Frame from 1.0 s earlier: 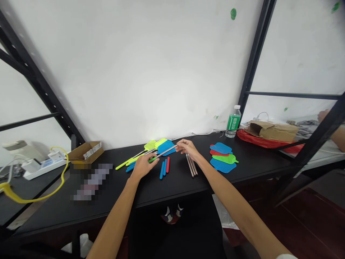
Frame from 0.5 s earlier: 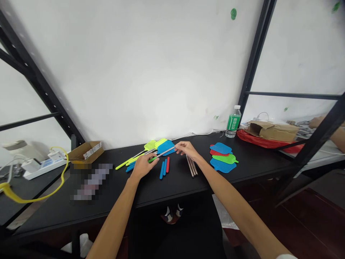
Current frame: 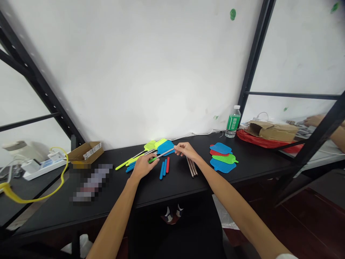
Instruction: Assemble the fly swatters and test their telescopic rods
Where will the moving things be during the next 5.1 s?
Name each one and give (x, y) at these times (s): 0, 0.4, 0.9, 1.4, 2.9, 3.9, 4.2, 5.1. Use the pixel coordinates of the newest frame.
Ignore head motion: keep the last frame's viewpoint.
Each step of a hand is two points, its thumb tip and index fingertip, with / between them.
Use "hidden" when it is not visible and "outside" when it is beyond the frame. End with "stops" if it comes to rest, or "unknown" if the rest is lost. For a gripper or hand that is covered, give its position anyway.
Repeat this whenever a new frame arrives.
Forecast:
right hand: (174, 147)/(176, 152) (174, 149)/(175, 153) (173, 150)/(174, 153) (172, 151)/(173, 154) (173, 151)/(172, 152) (172, 153)/(172, 155) stops

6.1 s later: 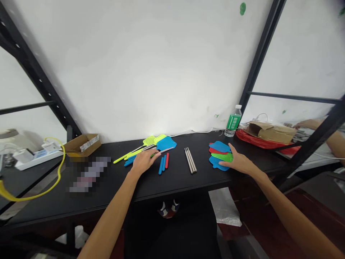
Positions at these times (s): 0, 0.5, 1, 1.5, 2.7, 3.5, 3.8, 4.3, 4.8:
green swatter head: (224, 156) (217, 153) (226, 143) (181, 132) (179, 138) stops
right hand: (221, 161)/(230, 144) (215, 156)/(222, 147) (232, 142)/(223, 141) (187, 129)/(185, 131) (182, 140)/(182, 132) (182, 140)/(182, 132) (182, 140)/(181, 135) (183, 140)/(182, 138) (186, 136)/(184, 131)

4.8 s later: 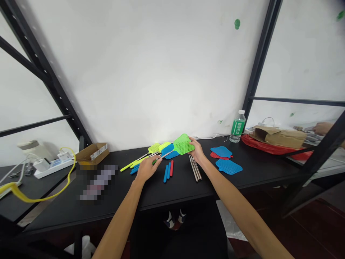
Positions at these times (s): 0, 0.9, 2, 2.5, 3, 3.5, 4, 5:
green handle grip: (155, 162) (154, 162) (154, 162) (154, 162) (154, 162) (153, 161) (155, 163) (139, 172)
green swatter head: (183, 145) (183, 144) (181, 146) (180, 147) (180, 148) (178, 147) (176, 151) (177, 155)
left hand: (161, 159)/(161, 158) (161, 159)/(161, 158) (160, 160)/(160, 159) (160, 160)/(159, 159) (160, 160)/(159, 159) (158, 159)/(158, 158) (159, 161)/(159, 162) (167, 166)/(162, 170)
right hand: (190, 143)/(187, 138) (192, 142)/(189, 141) (190, 143)/(187, 142) (189, 144)/(185, 143) (188, 145)/(185, 144) (186, 146)/(183, 143) (184, 153)/(182, 147) (194, 152)/(196, 152)

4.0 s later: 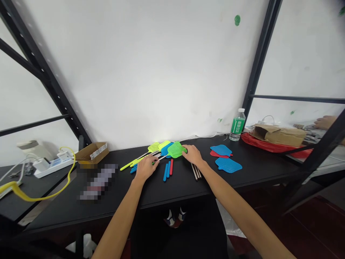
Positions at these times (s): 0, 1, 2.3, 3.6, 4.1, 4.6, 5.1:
green handle grip: (154, 162) (138, 171) stops
blue handle grip: (165, 173) (165, 173) (164, 173) (158, 162) (158, 163) (157, 161) (157, 160)
telescopic metal rod: (198, 170) (198, 170) (196, 157) (198, 155) (197, 155) (198, 151) (190, 149)
left hand: (158, 160)/(158, 161) (167, 165)/(161, 169) (166, 168)/(165, 168) (162, 163)/(164, 161) (162, 163)/(164, 160) (163, 160)/(164, 156) (160, 158)/(162, 156)
right hand: (184, 152)/(181, 146) (193, 151)/(195, 151) (195, 144)/(192, 145) (206, 142)/(207, 144) (207, 140)/(208, 144) (205, 135)/(200, 138) (198, 135)/(193, 137)

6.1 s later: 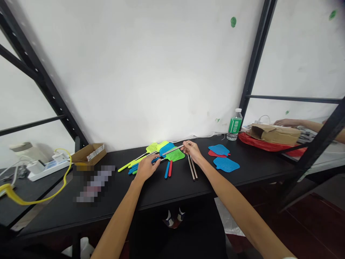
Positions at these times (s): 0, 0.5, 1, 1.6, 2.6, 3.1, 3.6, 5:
right hand: (184, 142)/(184, 145) (181, 145)/(180, 147) (180, 146)/(179, 147) (180, 146)/(179, 146) (182, 145)/(182, 147) (181, 145)/(181, 149) (180, 145)/(181, 149) (178, 148)/(179, 152)

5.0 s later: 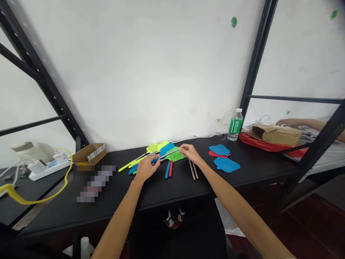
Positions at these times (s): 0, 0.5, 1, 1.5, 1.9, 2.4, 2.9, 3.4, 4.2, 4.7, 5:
blue swatter head: (220, 150) (220, 150) (220, 150) (220, 150) (220, 150) (220, 150) (220, 150) (204, 144) (184, 136) (182, 140) (182, 142)
right hand: (179, 148)/(180, 152) (178, 150)/(179, 153) (177, 151)/(178, 154) (177, 152)/(178, 155) (176, 152)/(178, 156) (177, 151)/(179, 157) (207, 150)/(214, 146) (216, 143)/(216, 142) (189, 143)/(191, 141) (186, 141)/(187, 143) (185, 142)/(187, 144)

